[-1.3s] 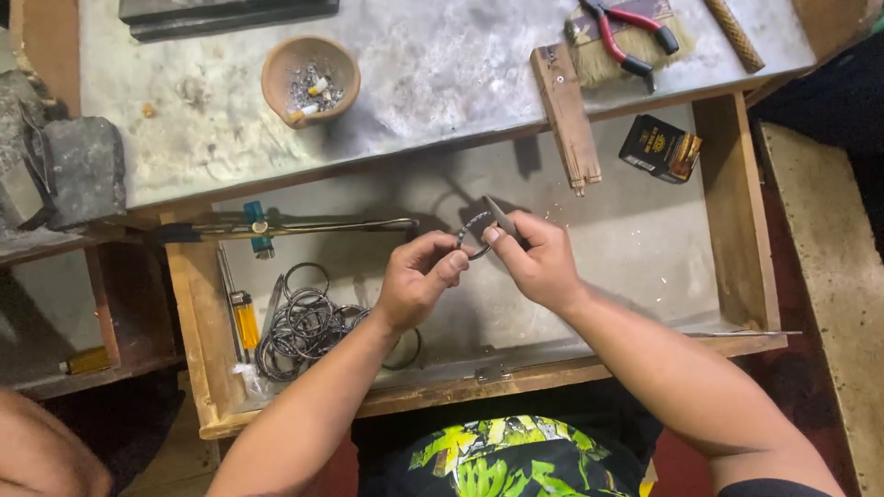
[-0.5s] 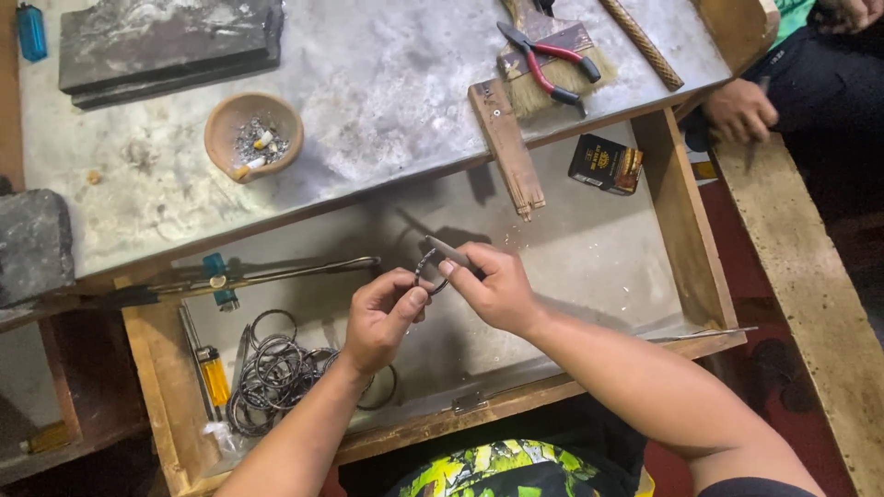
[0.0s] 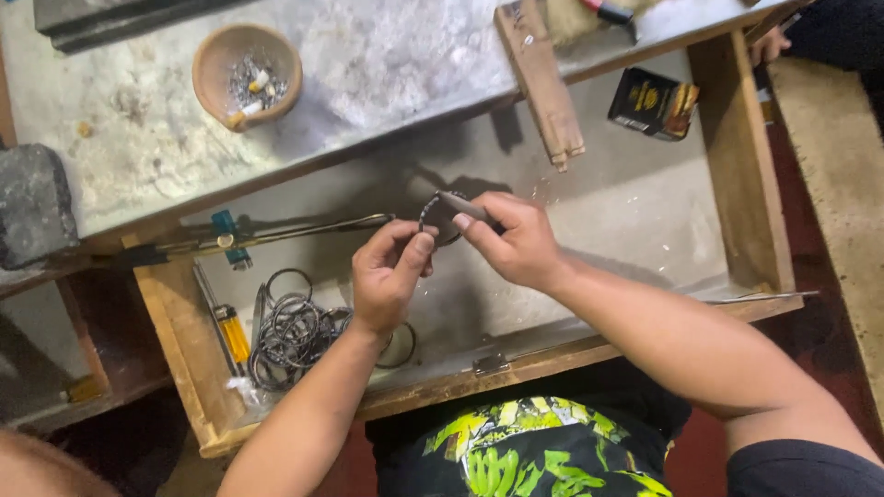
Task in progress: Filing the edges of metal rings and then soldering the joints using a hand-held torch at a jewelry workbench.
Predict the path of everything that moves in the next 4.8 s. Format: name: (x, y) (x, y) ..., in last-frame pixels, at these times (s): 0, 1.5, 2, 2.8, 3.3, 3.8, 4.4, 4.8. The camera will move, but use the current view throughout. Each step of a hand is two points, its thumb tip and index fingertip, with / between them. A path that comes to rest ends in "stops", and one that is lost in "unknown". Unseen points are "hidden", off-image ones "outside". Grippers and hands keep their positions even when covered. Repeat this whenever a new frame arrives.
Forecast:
dark metal ring: (443, 218) (452, 242) (449, 243) (442, 235) (400, 224) (411, 231) (424, 240) (444, 231)
red-handled metal file: (478, 215) (471, 251) (464, 256) (479, 240) (468, 241) (448, 277) (478, 229) (477, 206)
left hand: (424, 235)/(432, 230) (448, 241)/(455, 262) (446, 246)/(456, 267) (428, 236)/(437, 254) (399, 223)/(414, 242) (442, 244)/(449, 254) (419, 249)/(427, 248) (415, 245)/(437, 248)
right hand: (457, 214)/(464, 228) (446, 263)/(455, 262) (446, 264)/(458, 259) (459, 244)/(471, 244) (464, 252)/(459, 213) (467, 279)/(452, 249) (490, 231)/(475, 222) (488, 220)/(475, 206)

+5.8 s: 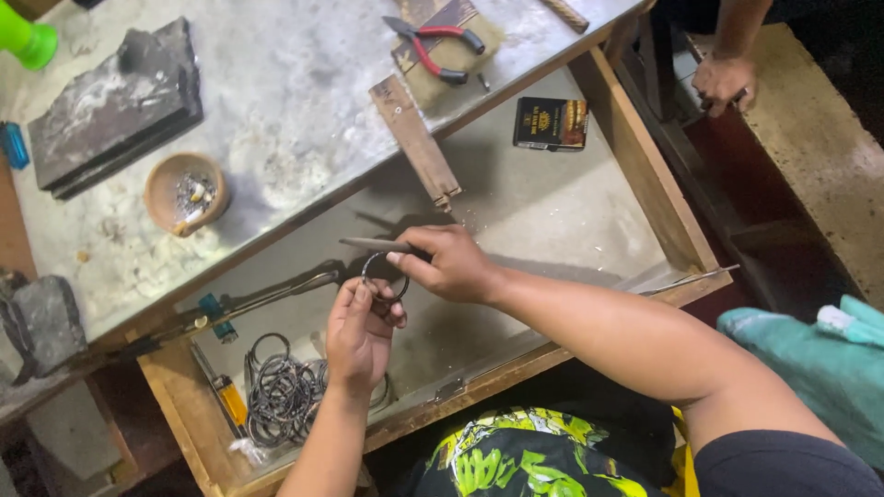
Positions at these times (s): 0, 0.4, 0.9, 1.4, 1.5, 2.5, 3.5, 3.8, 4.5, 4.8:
dark metal ring: (385, 276) (364, 274) (351, 273) (363, 273) (364, 273) (366, 277) (361, 282) (371, 277) (267, 318) (185, 351)
red-handled metal file: (398, 247) (375, 274) (366, 284) (359, 286) (355, 286) (366, 293) (374, 300) (385, 297) hidden hidden
left hand: (359, 286)/(373, 287) (353, 287)/(369, 267) (346, 284)/(362, 274) (369, 283)/(383, 286) (370, 284)/(385, 289) (374, 285)/(386, 289) (365, 292)/(387, 302) (379, 283)/(391, 290) (335, 300)/(347, 294) (227, 387)/(249, 342)
right hand: (394, 252)/(393, 256) (391, 286)/(385, 262) (388, 267)/(401, 277) (368, 290)/(367, 271) (367, 291)/(365, 273) (368, 286)/(361, 279) (358, 297)/(361, 284) (369, 292)/(366, 280) outside outside

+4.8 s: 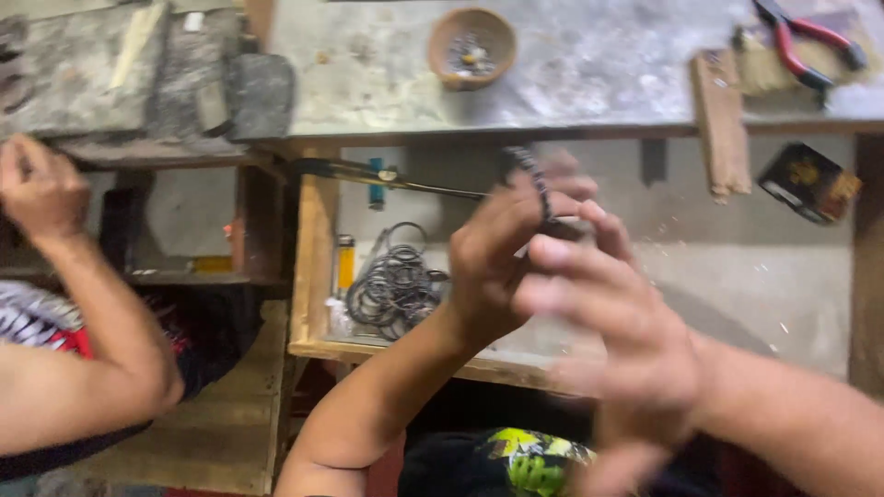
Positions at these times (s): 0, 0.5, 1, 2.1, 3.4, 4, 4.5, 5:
dark metal ring: (529, 184) (413, 207) (327, 177) hidden hidden hidden hidden hidden
red-handled metal file: hidden hidden (381, 199) (606, 321) stops
left hand: (568, 239)/(585, 211) (429, 216)/(427, 201) (357, 195)/(389, 191) (402, 283)/(395, 266) (436, 297)/(417, 268) (427, 284)/(429, 282) (400, 287)/(387, 270) (367, 280)/(371, 277)
right hand: (609, 484)/(558, 388) (457, 324)/(469, 244) (424, 285)/(426, 211) (615, 351)/(609, 314) (643, 334)/(642, 316) (648, 314)/(639, 310) (477, 124)/(509, 4) (470, 128)/(448, 10)

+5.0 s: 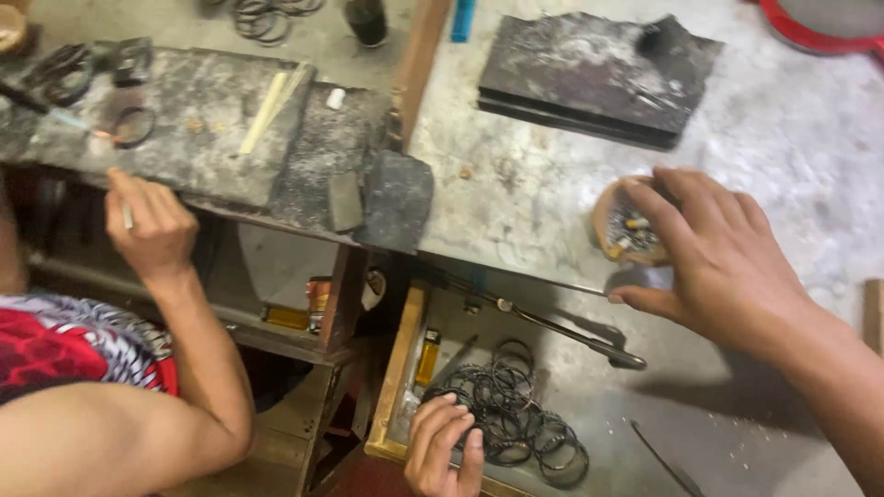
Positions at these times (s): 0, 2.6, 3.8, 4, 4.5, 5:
clay ashtray bowl: (635, 221) (855, 160) stops
dark stone soldering slab: (597, 79) hidden (696, 247) stops
left hand: (474, 431)/(473, 420) (478, 436)/(475, 425) (625, 312)/(595, 241) (617, 310)/(589, 242) (608, 305)/(590, 244) (609, 303)/(594, 250)

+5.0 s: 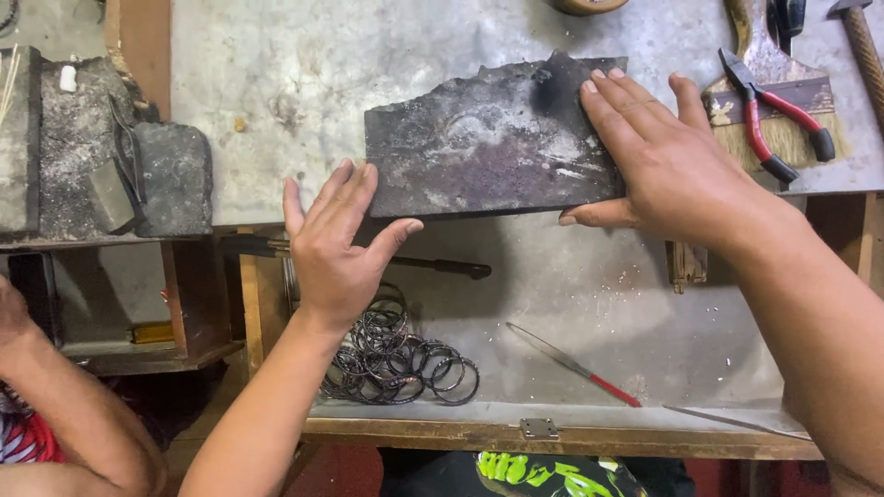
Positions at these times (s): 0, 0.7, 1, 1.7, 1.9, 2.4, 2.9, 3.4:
left hand: (418, 225)/(381, 175) (415, 221)/(378, 170) (414, 218)/(377, 171) (420, 219)/(375, 168) (421, 220)/(375, 166) (228, 175)/(223, 159) (254, 85)/(248, 95) (450, 35)/(456, 3)
right hand: (575, 221)/(588, 89) (582, 226)/(623, 117) (588, 223)/(619, 119) (588, 219)/(621, 117) (585, 221)/(620, 117) (595, 357)/(589, 322) (615, 391)/(609, 369) (618, 388)/(622, 352)

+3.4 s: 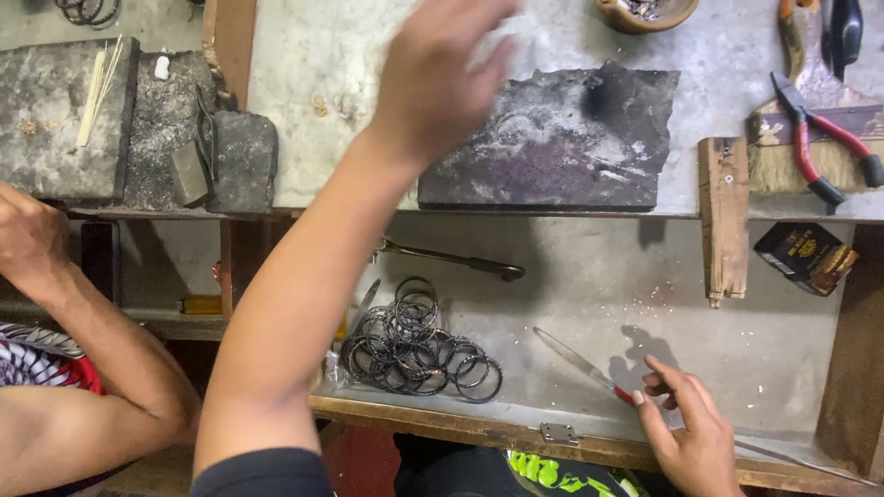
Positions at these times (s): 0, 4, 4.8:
left hand: (508, 40)/(517, 11) (374, 327)/(361, 303) (412, 353)/(417, 338)

